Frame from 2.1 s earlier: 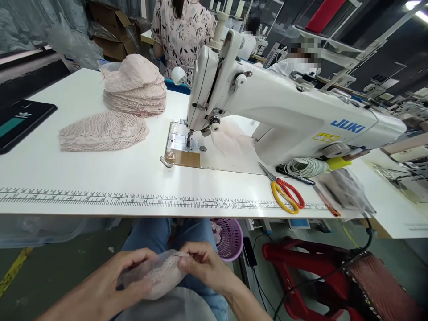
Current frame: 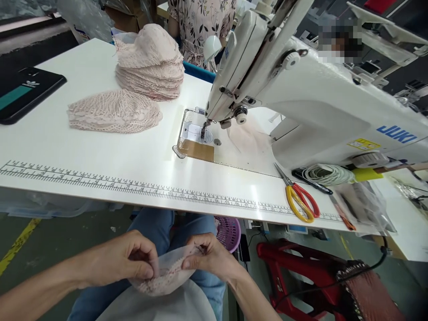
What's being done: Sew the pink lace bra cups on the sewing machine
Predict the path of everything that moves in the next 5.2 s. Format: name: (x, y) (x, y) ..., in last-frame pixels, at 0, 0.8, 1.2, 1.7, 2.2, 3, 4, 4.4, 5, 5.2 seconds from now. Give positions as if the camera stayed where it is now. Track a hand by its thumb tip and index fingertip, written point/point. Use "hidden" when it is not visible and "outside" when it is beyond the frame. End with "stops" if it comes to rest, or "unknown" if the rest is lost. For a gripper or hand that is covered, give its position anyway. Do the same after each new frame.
sewn pink lace bra cup: (167, 274) (162, 273) (161, 275) (164, 276) (158, 280) (161, 279) (157, 285) (159, 282) (156, 289) (155, 289)
left hand: (154, 274)/(153, 282) (143, 284)/(163, 278) (139, 275)/(140, 281) (148, 284)/(139, 285) (143, 295)/(140, 295) (148, 284)/(143, 297) (151, 287)/(134, 288) (153, 289)/(135, 287) (173, 280)/(157, 285) (174, 282)/(157, 281)
right hand: (182, 270)/(184, 262) (178, 262)/(185, 262) (174, 265)/(182, 265) (166, 284)/(176, 274) (160, 294)/(172, 280) (161, 282)/(170, 278) (161, 286)/(169, 275) (165, 287)/(172, 281) (165, 285)/(175, 281) (166, 286)/(177, 279)

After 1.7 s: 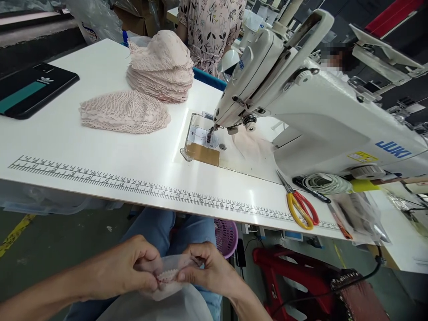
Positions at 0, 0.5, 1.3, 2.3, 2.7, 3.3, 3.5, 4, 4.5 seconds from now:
sewn pink lace bra cup: (169, 277) (164, 282) (166, 280) (161, 286) (164, 284) (161, 291) (161, 290) (166, 288) hidden
left hand: (154, 285)/(144, 286) (148, 296)/(145, 296) (153, 285)/(148, 298) (155, 288)/(138, 289) (158, 290)/(140, 288) (178, 282)/(162, 287) (179, 284)/(162, 282) (176, 283)/(160, 278) unknown
right hand: (174, 285)/(181, 276) (168, 295)/(177, 282) (168, 283)/(175, 280) (167, 288)/(173, 277) (173, 289)/(177, 283) (172, 287)/(180, 282) (172, 288)/(181, 281) (177, 297)/(179, 283) (317, 211)/(315, 208)

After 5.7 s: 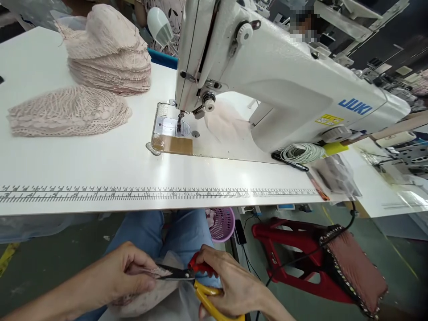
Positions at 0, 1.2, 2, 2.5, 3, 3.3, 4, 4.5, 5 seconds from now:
red and yellow handled scissors: (199, 280) (200, 281) (198, 279) (199, 279) (199, 278) (198, 277) (195, 276) (225, 252) (257, 173)
sewn pink lace bra cup: (144, 294) (150, 289) (151, 290) (151, 291) (150, 291) (149, 292) (150, 293) (149, 290) (147, 284)
left hand: (161, 282)/(159, 289) (164, 272)/(134, 289) (164, 275)/(139, 289) (163, 277)/(136, 287) (165, 276)/(141, 290) (165, 279)/(136, 290) (166, 279)/(139, 287) (166, 275)/(162, 280) (160, 277)/(152, 288)
right hand: (201, 314)/(194, 271) (198, 307)/(196, 278) (206, 296)/(196, 275) (206, 297)/(196, 277) (203, 296)/(196, 276) (205, 290)/(190, 272) (193, 295)/(192, 274) (215, 268)/(218, 246) (259, 175)/(258, 170)

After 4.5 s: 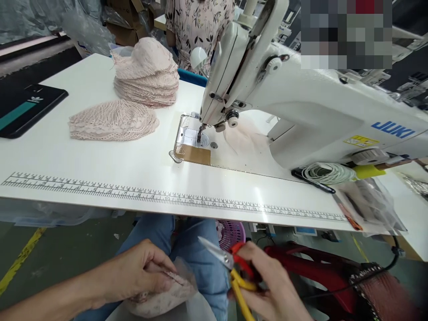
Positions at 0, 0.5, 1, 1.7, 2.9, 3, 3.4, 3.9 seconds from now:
red and yellow handled scissors: (236, 270) (273, 189) (279, 194) stops
sewn pink lace bra cup: (163, 294) (161, 288) (157, 295) (163, 299) (50, 156) (87, 76) (142, 53) (140, 54)
left hand: (180, 282)/(173, 287) (174, 282)/(164, 293) (172, 291)/(161, 296) (156, 299)/(149, 300) unknown
right hand: (228, 285)/(232, 262) (279, 192)/(277, 187) (158, 293)/(176, 280) (166, 308)/(176, 286) (74, 48)/(113, 77) (125, 10)/(131, 27) (166, 21)/(173, 26) (161, 63)/(160, 66)

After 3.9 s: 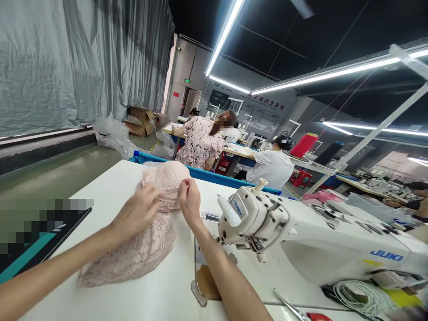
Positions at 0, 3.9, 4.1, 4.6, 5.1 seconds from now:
sheer pink mesh lining piece: hidden (314, 272) (383, 304) outside hidden
right hand: (183, 183)/(180, 183) (349, 271)/(336, 275) outside unknown

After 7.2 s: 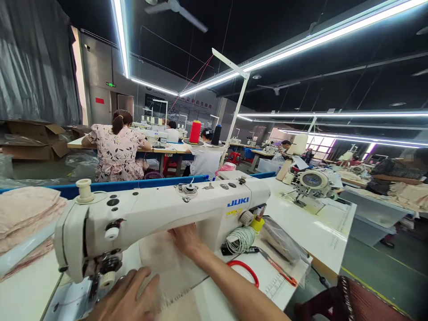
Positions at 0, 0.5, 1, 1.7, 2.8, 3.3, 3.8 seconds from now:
small pink lace panel: (175, 309) (175, 309) (175, 309) (175, 309) (175, 309) (162, 317) (159, 306)
sheer pink mesh lining piece: (160, 250) (180, 255) outside hidden hidden outside outside
right hand: (166, 229)/(168, 222) (197, 239)/(195, 247) outside unknown

